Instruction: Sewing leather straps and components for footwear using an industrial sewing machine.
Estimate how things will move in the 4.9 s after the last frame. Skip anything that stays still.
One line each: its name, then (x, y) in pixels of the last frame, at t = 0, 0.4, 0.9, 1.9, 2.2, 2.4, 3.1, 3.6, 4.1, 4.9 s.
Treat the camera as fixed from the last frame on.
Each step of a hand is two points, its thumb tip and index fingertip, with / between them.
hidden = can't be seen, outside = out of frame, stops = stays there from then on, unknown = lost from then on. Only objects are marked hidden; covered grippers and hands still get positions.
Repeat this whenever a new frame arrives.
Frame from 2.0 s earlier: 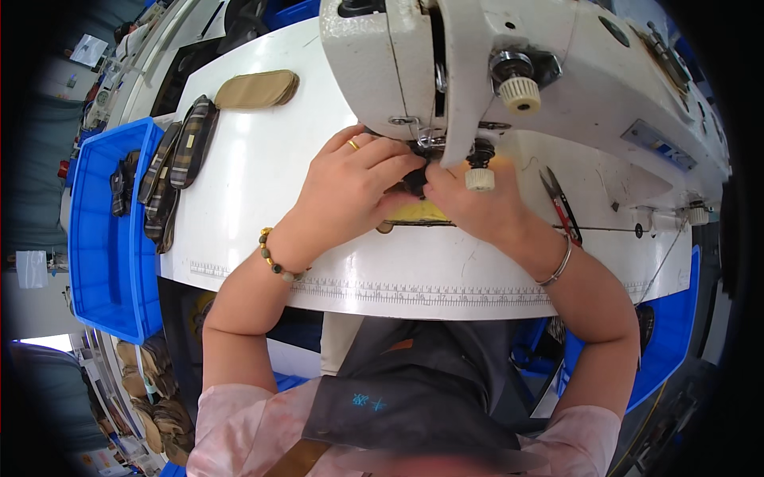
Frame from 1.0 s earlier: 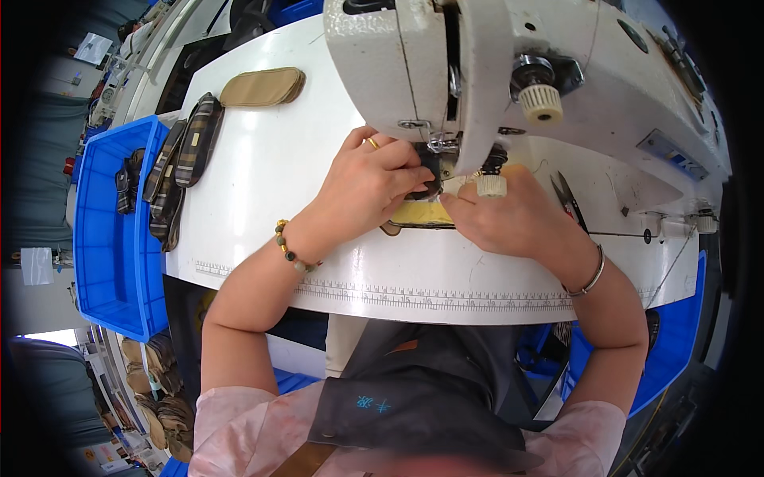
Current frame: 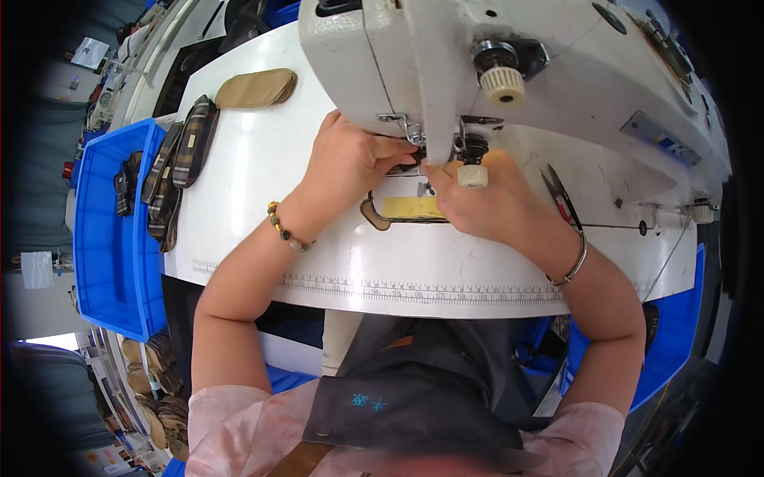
plaid zip pouch with tan lining: (406, 162) (404, 162) (402, 161) (382, 155) (355, 147) (353, 147) (348, 144) (348, 148) (350, 154) (381, 165)
left hand: (403, 161)/(408, 152) (406, 158)/(404, 147) (407, 159)/(408, 147) (412, 156)/(388, 149) (407, 153)/(396, 141) (401, 152)/(398, 137) (402, 156)/(398, 146) (406, 152)/(402, 141) (400, 165)/(398, 145) (364, 166)/(383, 156)
right hand: (447, 198)/(454, 198) (446, 200)/(453, 198) (447, 199)/(453, 197) (444, 201)/(450, 198) (436, 204)/(432, 195) (436, 206)/(422, 189) (434, 206)/(415, 180) (437, 206)/(416, 177) (443, 203)/(422, 176) (425, 224)/(422, 220)

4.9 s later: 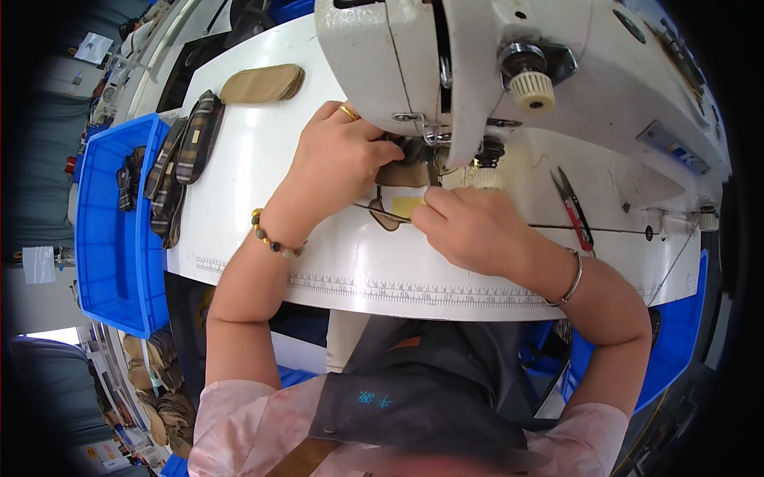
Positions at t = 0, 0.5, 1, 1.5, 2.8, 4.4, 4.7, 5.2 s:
plaid zip pouch with tan lining: (388, 165) (358, 168) (362, 176) (366, 179) (381, 191) (379, 217) (381, 220) (389, 215)
left hand: (371, 165)/(390, 155) (405, 193)/(420, 178) (395, 188)/(421, 179) (395, 176)/(422, 159) (401, 175)/(421, 163) (395, 181)/(425, 166) (393, 183)/(420, 167) (377, 180)/(398, 176)
right hand: (431, 225)/(429, 221) (433, 226)/(439, 224) (436, 225)/(441, 218) (440, 214)/(443, 208) (443, 216)/(431, 199) (420, 256)/(419, 214) (421, 255)/(421, 212) (439, 216)/(437, 206)

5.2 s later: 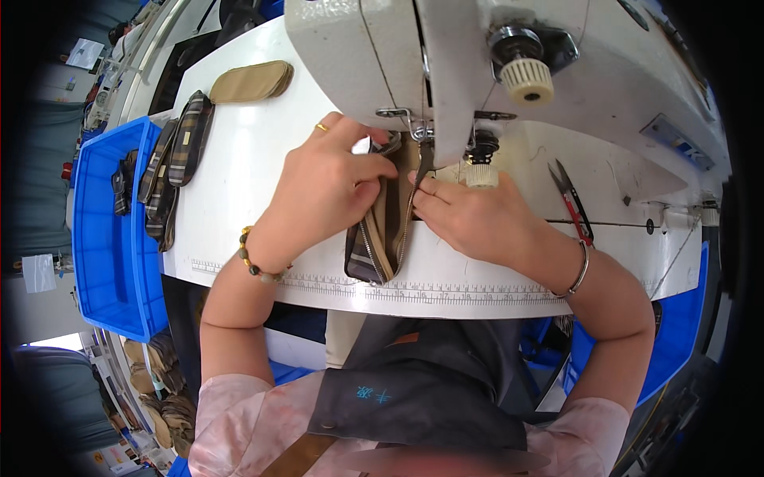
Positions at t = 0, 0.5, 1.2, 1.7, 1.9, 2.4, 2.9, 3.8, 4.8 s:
plaid zip pouch with tan lining: (382, 212) (376, 209) (389, 215) (393, 211) (395, 212) (396, 197) (395, 195) (393, 161) (374, 144)
left hand: (369, 177)/(390, 172) (373, 175)/(382, 170) (392, 186)/(406, 177) (404, 217)/(415, 201) (407, 219)/(418, 204) (398, 227)/(415, 208) (403, 229)/(419, 209) (402, 195)/(415, 186) (394, 196)/(410, 172)
right hand: (434, 212)/(433, 202) (433, 204)/(436, 199) (434, 244)/(437, 233) (433, 265)/(434, 246) (438, 265)/(436, 247) (439, 269)/(437, 257) (437, 273)/(436, 259) (440, 249)/(438, 231) (441, 219)/(432, 200)

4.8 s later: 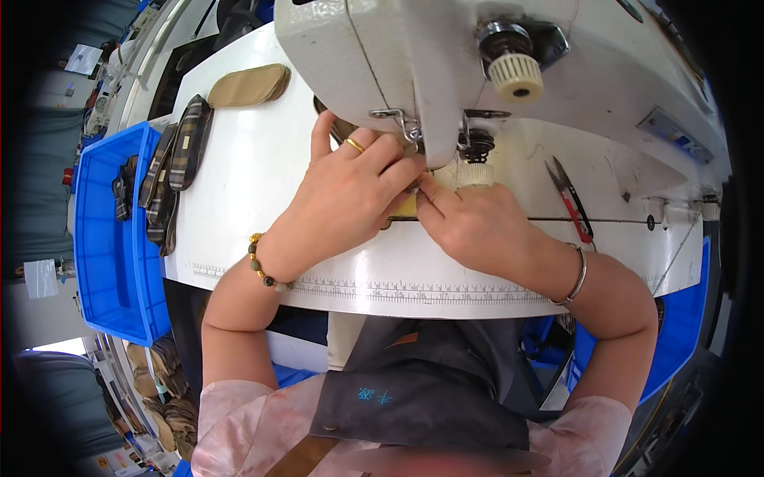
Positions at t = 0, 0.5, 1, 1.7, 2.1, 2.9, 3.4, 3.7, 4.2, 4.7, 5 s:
plaid zip pouch with tan lining: (370, 145) (376, 146) (368, 138) (356, 132) (354, 135) (348, 127) (347, 129) (342, 135) (361, 138) (355, 132) (353, 135)
left hand: (392, 197)/(407, 173) (392, 185)/(412, 162) (398, 184)/(407, 166) (402, 182)/(408, 175) (409, 183)/(415, 176) (407, 162)/(412, 157) (408, 157)/(410, 158) (409, 165)/(410, 154) (377, 171)/(401, 146) (376, 169)/(409, 150) (376, 172)/(416, 151)
right hand: (440, 219)/(430, 201) (440, 191)/(442, 187) (434, 180)/(427, 173) (446, 211)/(437, 195) (444, 215)/(445, 209) (445, 197)/(425, 172) (450, 196)/(431, 169) (437, 197)/(446, 198) (437, 195)/(452, 194) (441, 195)/(454, 195) (442, 197)/(448, 194)

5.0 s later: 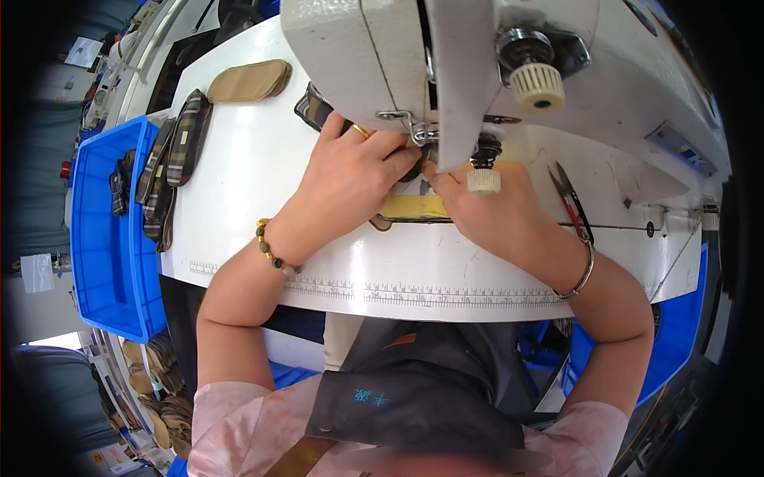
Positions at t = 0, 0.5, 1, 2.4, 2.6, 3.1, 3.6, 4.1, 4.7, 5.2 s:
plaid zip pouch with tan lining: (356, 134) (355, 134) (350, 137) (331, 136) (335, 141) (331, 134) (334, 130) (344, 131) (377, 237) (650, 361)
left hand: (378, 171)/(419, 151) (380, 176)/(419, 157) (395, 182)/(419, 159) (395, 186)/(406, 169) (392, 184)/(405, 169) (392, 173)/(410, 159) (392, 174)/(410, 154) (389, 164)/(404, 143) (391, 326)/(408, 323) (217, 173)/(212, 161)
right hand: (443, 198)/(449, 195) (446, 197)/(446, 194) (451, 194)/(456, 192) (458, 192)/(462, 192) (455, 182)/(460, 181) (454, 185)/(459, 184) (459, 196)/(462, 195) (453, 189)/(456, 184) (431, 280)/(421, 260) (667, 396)/(673, 388)

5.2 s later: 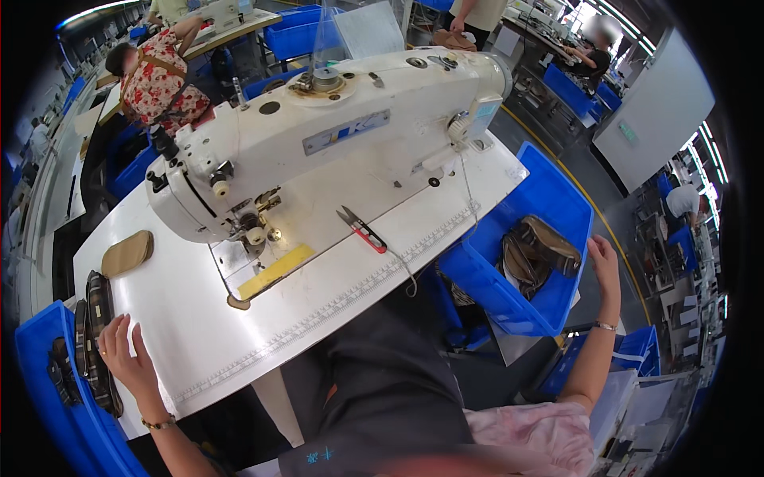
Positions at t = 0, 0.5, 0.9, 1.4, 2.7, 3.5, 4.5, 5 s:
tan oval fabric panel: (127, 253) (127, 253) (132, 255) (126, 259) (214, 299) stops
plaid zip pouch with small label: (99, 316) (99, 316) (99, 316) (99, 316) (102, 316) (205, 351) (273, 364) (281, 375)
left hand: (132, 328)/(126, 318) (128, 252)/(128, 249) (142, 250)/(138, 252) (124, 255)/(122, 263) (97, 311)/(90, 316) (172, 346)/(171, 347) (273, 338)/(273, 346) (279, 364)/(276, 365)
right hand: (586, 239)/(587, 232) (323, 300)/(315, 294) (288, 326)/(279, 322) (285, 330)/(280, 325) (280, 307)/(261, 292) (265, 317)/(255, 316) (289, 341)/(288, 338) (314, 358)/(307, 351)

